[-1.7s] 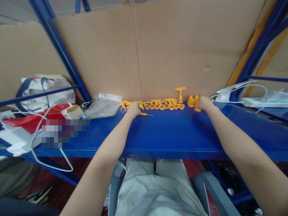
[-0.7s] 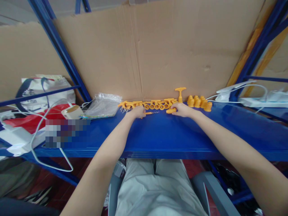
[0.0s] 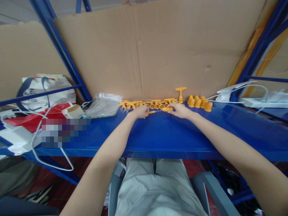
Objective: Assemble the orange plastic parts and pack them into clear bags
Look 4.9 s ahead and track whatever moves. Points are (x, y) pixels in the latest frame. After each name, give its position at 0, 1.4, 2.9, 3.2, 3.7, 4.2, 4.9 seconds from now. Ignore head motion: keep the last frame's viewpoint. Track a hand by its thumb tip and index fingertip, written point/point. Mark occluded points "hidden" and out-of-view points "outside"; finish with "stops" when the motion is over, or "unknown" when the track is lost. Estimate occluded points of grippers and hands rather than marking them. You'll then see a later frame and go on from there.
orange T-handle corkscrew: (151, 112) (154, 107) stops
left hand: (145, 113)/(148, 114) (154, 108)/(153, 108) stops
right hand: (167, 111)/(165, 108) (166, 105)/(164, 104) (165, 107)/(166, 106) (166, 102)/(169, 110) (165, 106)/(168, 107) (166, 102)/(168, 110) (165, 106)/(167, 111)

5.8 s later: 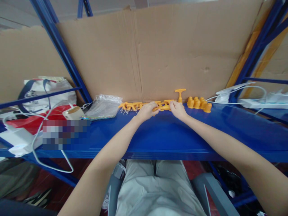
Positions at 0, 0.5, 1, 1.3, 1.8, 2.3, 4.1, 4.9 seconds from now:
orange T-handle corkscrew: (157, 109) (158, 109) (171, 93) (177, 95) (175, 100) stops
orange plastic sleeve: (166, 107) (167, 108) (179, 95) (181, 99) (180, 104) (180, 103) hidden hidden
left hand: (158, 109)/(157, 109) (157, 110)/(157, 109) (144, 107)/(146, 100) (138, 112)/(139, 109) (138, 106)/(136, 106) (143, 98)/(140, 104) (146, 115)/(149, 114) (150, 113)/(153, 109)
right hand: (168, 102)/(170, 108) (165, 103)/(168, 110) (177, 96)/(179, 94) (180, 101)/(179, 97) (179, 105)/(179, 98) (192, 101)/(191, 93) (170, 113)/(167, 112) (166, 112)/(163, 109)

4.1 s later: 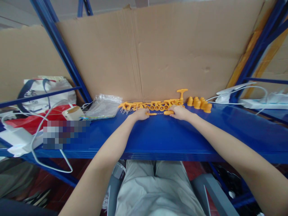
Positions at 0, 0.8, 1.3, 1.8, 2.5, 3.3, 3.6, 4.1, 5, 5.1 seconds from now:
orange T-handle corkscrew: (152, 114) (155, 111) (155, 111) (154, 110) (153, 108) stops
orange plastic sleeve: (169, 113) (166, 110) (167, 110) (166, 110) (164, 107) stops
left hand: (146, 115)/(149, 114) (150, 113)/(153, 109) (151, 113)/(154, 110) (154, 112)/(153, 109) (155, 110)/(151, 107) (155, 109)/(152, 106) stops
right hand: (170, 114)/(167, 112) (166, 112)/(163, 109) (167, 111)/(162, 108) (165, 112)/(162, 107) (165, 109)/(164, 105) (167, 109)/(167, 105) (168, 100)/(168, 110) (167, 101)/(169, 111) (166, 102)/(167, 109) (166, 102)/(167, 109)

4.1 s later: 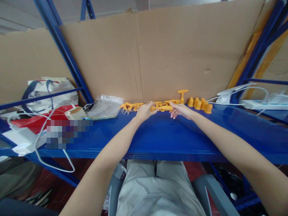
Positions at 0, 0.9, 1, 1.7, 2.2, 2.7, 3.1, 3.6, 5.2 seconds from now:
orange T-handle corkscrew: (155, 108) (156, 108) (156, 108) (156, 107) (164, 98) (164, 98) (164, 102) (163, 102) (162, 102)
orange plastic sleeve: (166, 108) (166, 107) (166, 108) (168, 106) (175, 98) (169, 101) (168, 104) (166, 105) (165, 104)
left hand: (157, 110)/(154, 106) (157, 109)/(154, 105) (157, 109)/(154, 106) (156, 110)/(156, 104) (141, 112)/(140, 107) (137, 111)/(138, 111) (135, 108)/(138, 108) (135, 100)/(138, 100) (147, 116)/(143, 117)
right hand: (168, 101)/(170, 112) (167, 103)/(168, 110) (167, 103)/(168, 109) (169, 102)/(169, 105) (173, 97)/(177, 97) (166, 102)/(167, 99) (165, 106)/(167, 103) (164, 104)/(165, 99) (190, 107)/(191, 106)

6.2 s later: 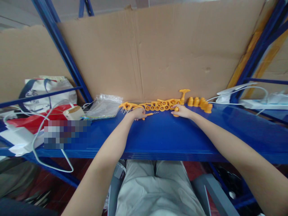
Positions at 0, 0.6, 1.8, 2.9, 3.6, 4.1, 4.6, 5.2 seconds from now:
orange T-handle corkscrew: (148, 115) (149, 114) (154, 110) stops
orange plastic sleeve: (176, 112) (175, 112) (167, 109) (166, 109) stops
left hand: (145, 116)/(144, 117) (146, 117)/(145, 117) (153, 112)/(153, 109) (155, 110)/(153, 106) stops
right hand: (172, 112)/(171, 109) (170, 112)/(173, 112) (168, 111)/(165, 106) (166, 113)/(163, 104) (168, 110)/(168, 106) (166, 103)/(169, 110) (165, 109)/(166, 109) (166, 106)/(165, 107)

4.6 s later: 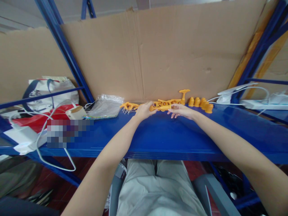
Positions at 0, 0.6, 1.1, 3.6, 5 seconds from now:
orange T-handle corkscrew: (155, 108) (156, 108) (167, 96) hidden hidden
orange plastic sleeve: (166, 108) (166, 107) (178, 97) hidden hidden
orange T-handle corkscrew: hidden hidden hidden (145, 112) (152, 113)
left hand: (156, 110)/(154, 106) (156, 109)/(154, 106) (143, 108)/(146, 104) (140, 110)/(143, 108) (149, 114)/(150, 114)
right hand: (166, 109)/(167, 109) (167, 106)/(166, 107) (174, 99)/(178, 96) unknown

